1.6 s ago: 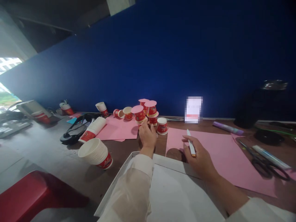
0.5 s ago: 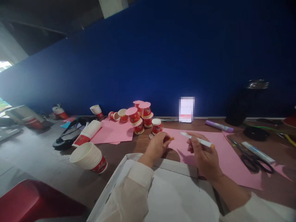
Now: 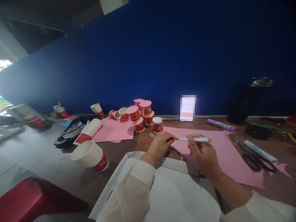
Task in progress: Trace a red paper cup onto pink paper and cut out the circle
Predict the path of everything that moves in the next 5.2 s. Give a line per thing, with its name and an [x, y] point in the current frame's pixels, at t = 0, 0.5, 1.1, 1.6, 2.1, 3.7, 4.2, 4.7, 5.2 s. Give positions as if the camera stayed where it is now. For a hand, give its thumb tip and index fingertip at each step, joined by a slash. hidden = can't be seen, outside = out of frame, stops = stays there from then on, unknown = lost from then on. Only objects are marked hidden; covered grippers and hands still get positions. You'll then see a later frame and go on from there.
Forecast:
white marker with orange end: [195, 139] [193, 141] [190, 139] [190, 139] [154, 119] [152, 134] stops
black scissors: [251, 155] [251, 155] [251, 155] [251, 155] [251, 155] [248, 157] [258, 138] [231, 151] [212, 161]
pink paper sheet with round hole: [216, 153] [216, 153] [216, 153] [216, 153] [216, 153] [216, 153] [217, 153] [210, 150] [216, 144]
left hand: [174, 140]/[177, 140] [177, 142]/[180, 143] [175, 144]/[177, 144] [176, 144]/[178, 145] [152, 130]/[152, 129] [171, 145]/[164, 139] [174, 135]/[169, 138] [180, 134]/[173, 135] [178, 133]/[178, 136]
right hand: [188, 135]/[188, 142] [185, 137]/[182, 141] [181, 136]/[183, 148] [180, 137]/[183, 148] [183, 139]/[181, 135] [250, 150]/[247, 145] [255, 144]/[246, 136] [226, 148]/[213, 141] [209, 155]/[199, 161]

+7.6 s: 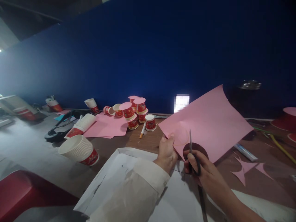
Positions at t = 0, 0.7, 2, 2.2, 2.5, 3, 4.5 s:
pink paper sheet with round hole: [206, 125] [207, 125] [208, 129] [209, 130] [204, 132] [210, 133] [197, 136]
left hand: [176, 131]/[172, 128] [176, 131]/[171, 129] [176, 130]/[171, 130] [175, 130]/[170, 130] [180, 131]/[176, 130] [184, 137]/[178, 135] [182, 137]/[178, 132]

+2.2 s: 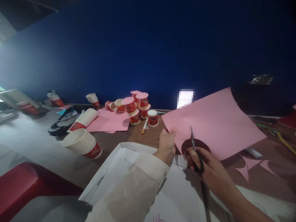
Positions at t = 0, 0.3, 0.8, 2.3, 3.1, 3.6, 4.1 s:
pink paper sheet with round hole: [213, 126] [208, 128] [214, 130] [200, 133] [198, 132] stops
left hand: [179, 126]/[173, 125] [185, 126]/[180, 126] [188, 132]/[182, 130] [186, 132]/[181, 127] [184, 131]/[181, 128] [186, 136]/[184, 132] [183, 127]/[180, 128]

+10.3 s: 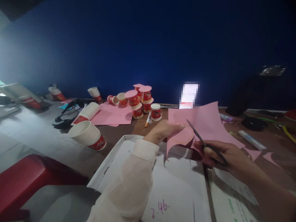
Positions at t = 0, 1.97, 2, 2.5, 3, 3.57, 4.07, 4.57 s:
left hand: [187, 125]/[182, 126] [187, 127]/[179, 130] [187, 127]/[179, 130] [188, 127]/[182, 129] [188, 127]/[180, 131] [188, 126]/[181, 130] [192, 125]/[189, 126] [192, 130]/[188, 129]
right hand: [200, 144]/[194, 148] [199, 145]/[194, 145] [199, 145]/[194, 145] [198, 146]/[194, 145] [200, 147]/[194, 146] [200, 146]/[195, 145] [199, 140]/[195, 138] [200, 143]/[195, 142]

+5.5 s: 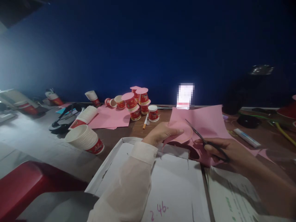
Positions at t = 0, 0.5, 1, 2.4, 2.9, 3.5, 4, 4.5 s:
black scissors: [203, 141] [204, 141] [205, 141] [193, 135] [181, 131] [188, 130] stops
pink paper sheet with round hole: [203, 126] [203, 127] [203, 127] hidden [191, 129] [196, 134] stops
right hand: [199, 144]/[195, 143] [201, 144]/[196, 143] [203, 145]/[197, 143] [185, 136]/[182, 132] [176, 134]/[175, 131] [182, 131]/[180, 129] stops

